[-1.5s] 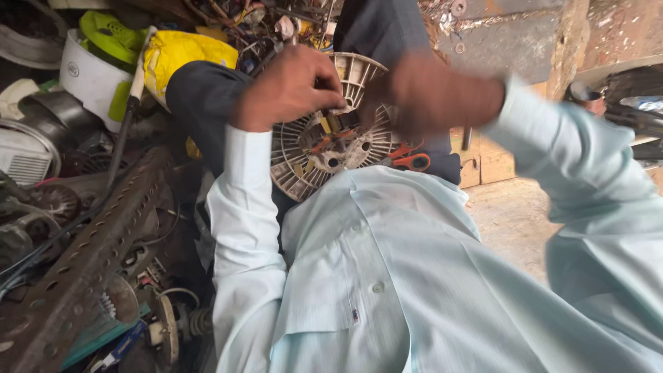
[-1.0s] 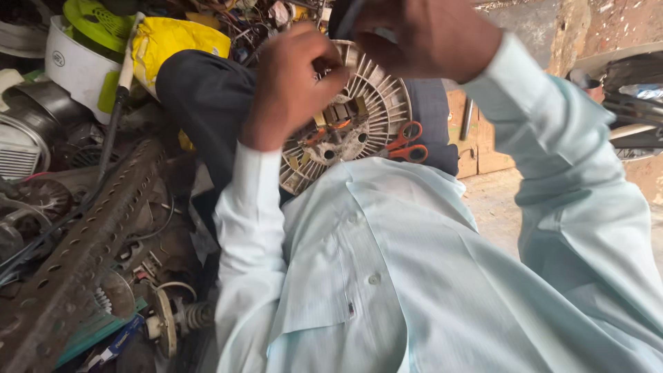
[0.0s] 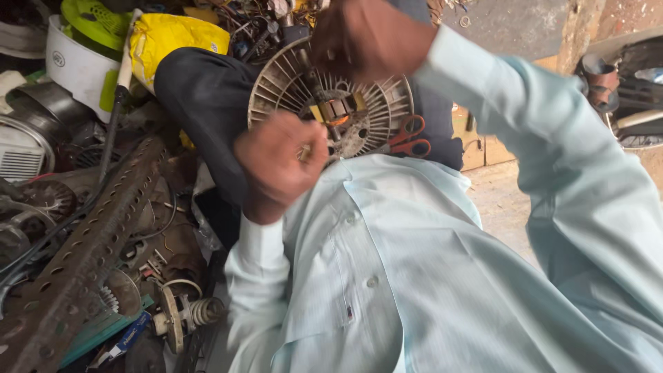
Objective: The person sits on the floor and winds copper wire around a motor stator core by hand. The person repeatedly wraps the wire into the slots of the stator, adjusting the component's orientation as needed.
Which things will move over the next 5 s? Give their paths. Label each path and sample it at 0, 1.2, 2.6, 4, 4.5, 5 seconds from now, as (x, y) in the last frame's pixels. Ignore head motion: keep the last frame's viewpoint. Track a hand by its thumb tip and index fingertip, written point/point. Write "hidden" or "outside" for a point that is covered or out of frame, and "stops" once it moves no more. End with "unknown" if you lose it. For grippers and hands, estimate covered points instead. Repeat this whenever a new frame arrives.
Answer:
motor stator core on metal shaft: (336, 110) (339, 104) (328, 121) (333, 123) (331, 110) (333, 105)
thin copper wire: (322, 89) (326, 79) (352, 118) (333, 121) (337, 141) (347, 126)
left hand: (329, 125)/(320, 124) (330, 114)/(314, 114) (343, 88)/(334, 76) (337, 149)/(337, 142) (318, 94)/(312, 90) (313, 64)/(307, 59)
right hand: (325, 81)/(317, 69) (327, 73)/(319, 58) (375, 101)/(369, 94) (341, 102)/(333, 99) (366, 163)/(353, 159) (371, 156)/(360, 152)

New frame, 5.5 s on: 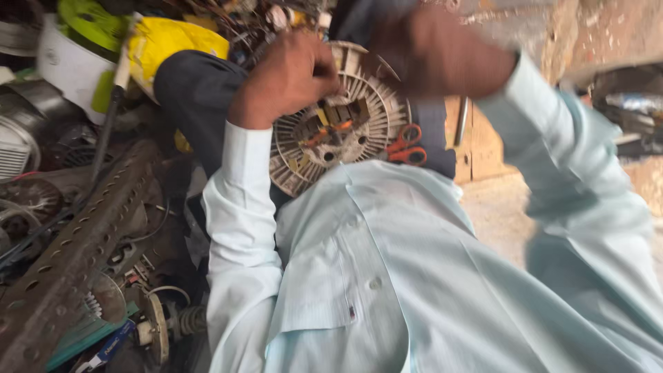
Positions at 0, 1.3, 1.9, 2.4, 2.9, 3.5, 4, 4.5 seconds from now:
thin copper wire: (358, 93) (348, 141) (351, 138) (359, 113) (357, 75) (363, 92) (354, 66) (336, 80)
left hand: (346, 84)/(337, 72) (322, 83)/(317, 79) (329, 87)/(320, 79) (340, 75)/(328, 66) (349, 85)/(331, 77) (347, 82)/(335, 72) (340, 87)/(325, 80) (327, 96)/(313, 97)
right hand: (380, 81)/(361, 69) (373, 160)/(383, 151) (375, 149)/(371, 146) (380, 115)/(381, 115) (379, 65)/(374, 59) (384, 93)/(378, 79) (364, 58)/(358, 50) (345, 53)/(340, 48)

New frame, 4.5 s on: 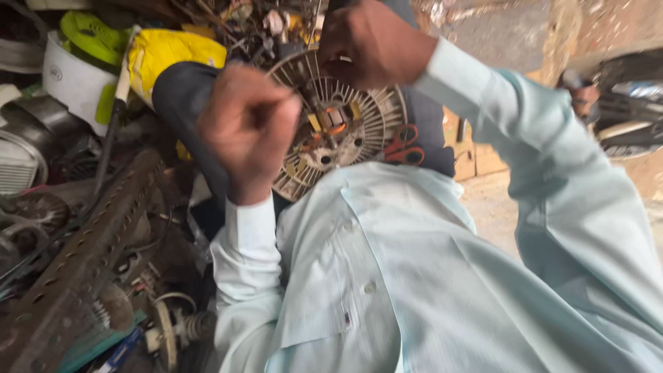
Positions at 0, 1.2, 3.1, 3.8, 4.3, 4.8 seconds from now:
motor stator core on metal shaft: (333, 118) (327, 114) (325, 119) (325, 123) (331, 117) (336, 133)
thin copper wire: (318, 86) hidden hidden (348, 118) (350, 72) (351, 71)
left hand: (309, 103)/(295, 104) (320, 94)/(304, 89) (330, 82)/(316, 73) (336, 96)/(324, 83) (329, 89)/(315, 84) (342, 153)/(341, 148)
right hand: (327, 58)/(321, 54) (341, 44)/(343, 38) unknown

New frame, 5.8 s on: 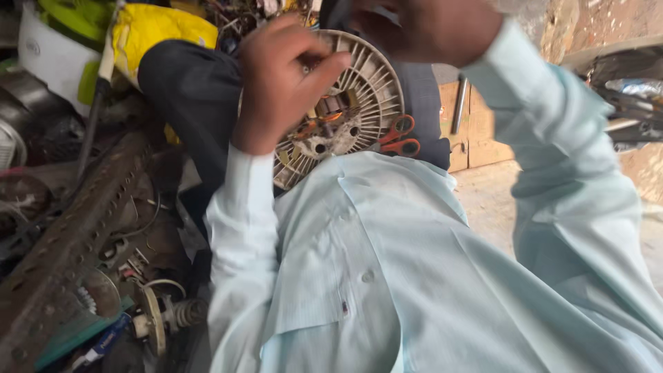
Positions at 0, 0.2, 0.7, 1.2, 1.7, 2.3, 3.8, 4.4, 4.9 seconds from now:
motor stator core on metal shaft: (330, 107) (329, 108) (329, 109) (328, 110) (328, 111) (329, 103) (325, 109) (311, 116) (331, 107)
thin copper wire: (347, 64) (337, 140) (349, 65) (368, 81) (346, 101) (318, 79) (319, 103) (316, 119) (334, 137)
left hand: (329, 73)/(312, 72) (325, 83)/(316, 77) (359, 105)/(341, 72) (383, 105)/(378, 100) (312, 55)/(309, 49) (312, 126)/(310, 126) (325, 131)/(320, 129) (317, 118)/(309, 122) (323, 98)/(317, 86)
right hand: (365, 49)/(355, 39) (366, 150)/(367, 146) (367, 52)/(363, 51) (388, 74)/(378, 73) (361, 96)/(359, 88) (317, 72)/(312, 65) (340, 92)/(335, 84) (350, 123)/(340, 113) (358, 159)/(350, 154)

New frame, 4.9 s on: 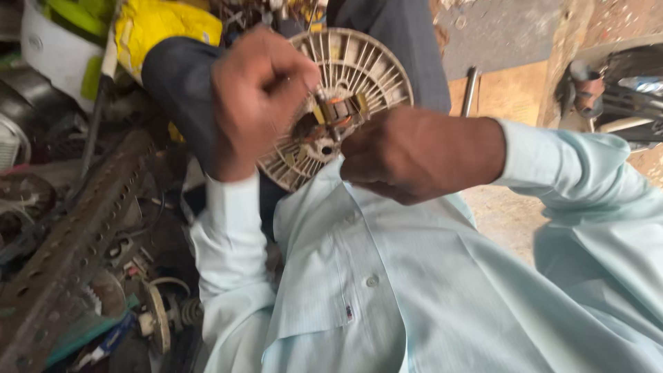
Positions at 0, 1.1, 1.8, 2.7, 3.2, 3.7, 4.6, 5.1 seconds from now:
motor stator core on metal shaft: (339, 112) (338, 108) (342, 113) (340, 105) (344, 104) (329, 126) (340, 112) (339, 107)
thin copper wire: (341, 143) (354, 121) (345, 144) (335, 69) (329, 84) (329, 126) (360, 76) (332, 71)
left hand: (331, 102)/(325, 90) (337, 79)/(322, 69) (332, 95)/(329, 85) (316, 99)/(305, 92) (337, 128)/(329, 124) (350, 147)/(346, 139) (346, 70)/(330, 63) (335, 102)/(319, 99)
right hand: (365, 167)/(357, 161) (380, 127)/(384, 119) (369, 157)/(369, 152) (348, 50)/(346, 44) (330, 61)/(331, 61) (357, 127)/(354, 123) (384, 62)/(372, 58) (348, 42)/(347, 33)

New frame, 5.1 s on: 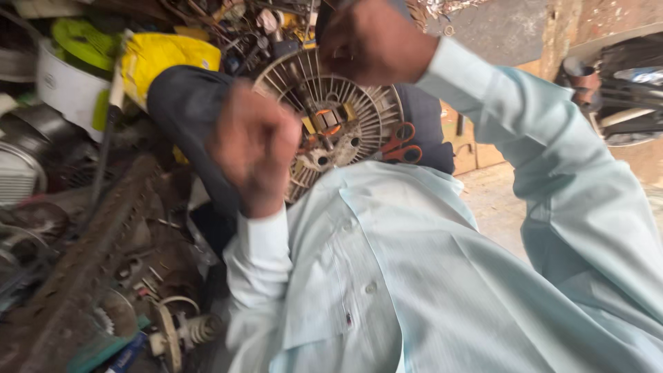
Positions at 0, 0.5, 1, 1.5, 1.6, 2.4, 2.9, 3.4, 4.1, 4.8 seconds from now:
thin copper wire: (315, 88) (319, 106) (331, 127) (342, 147) (340, 143) (318, 92) (339, 135) (368, 76) (370, 63) hidden
left hand: (318, 115)/(303, 114) (330, 150)/(323, 142) (330, 140)/(325, 135) (326, 108)/(322, 98) (333, 139)/(332, 126) (310, 125)/(298, 127) (344, 160)/(350, 148) (335, 75)/(315, 83) (339, 64)/(335, 61) (312, 80)/(309, 80)
right hand: (330, 61)/(328, 54) (325, 92)/(320, 90) (353, 152)/(349, 142) (370, 158)/(372, 151) (366, 163)/(363, 154) (325, 68)/(321, 62) (356, 137)/(350, 126) (400, 25)/(397, 20) (400, 64)/(400, 57) unknown

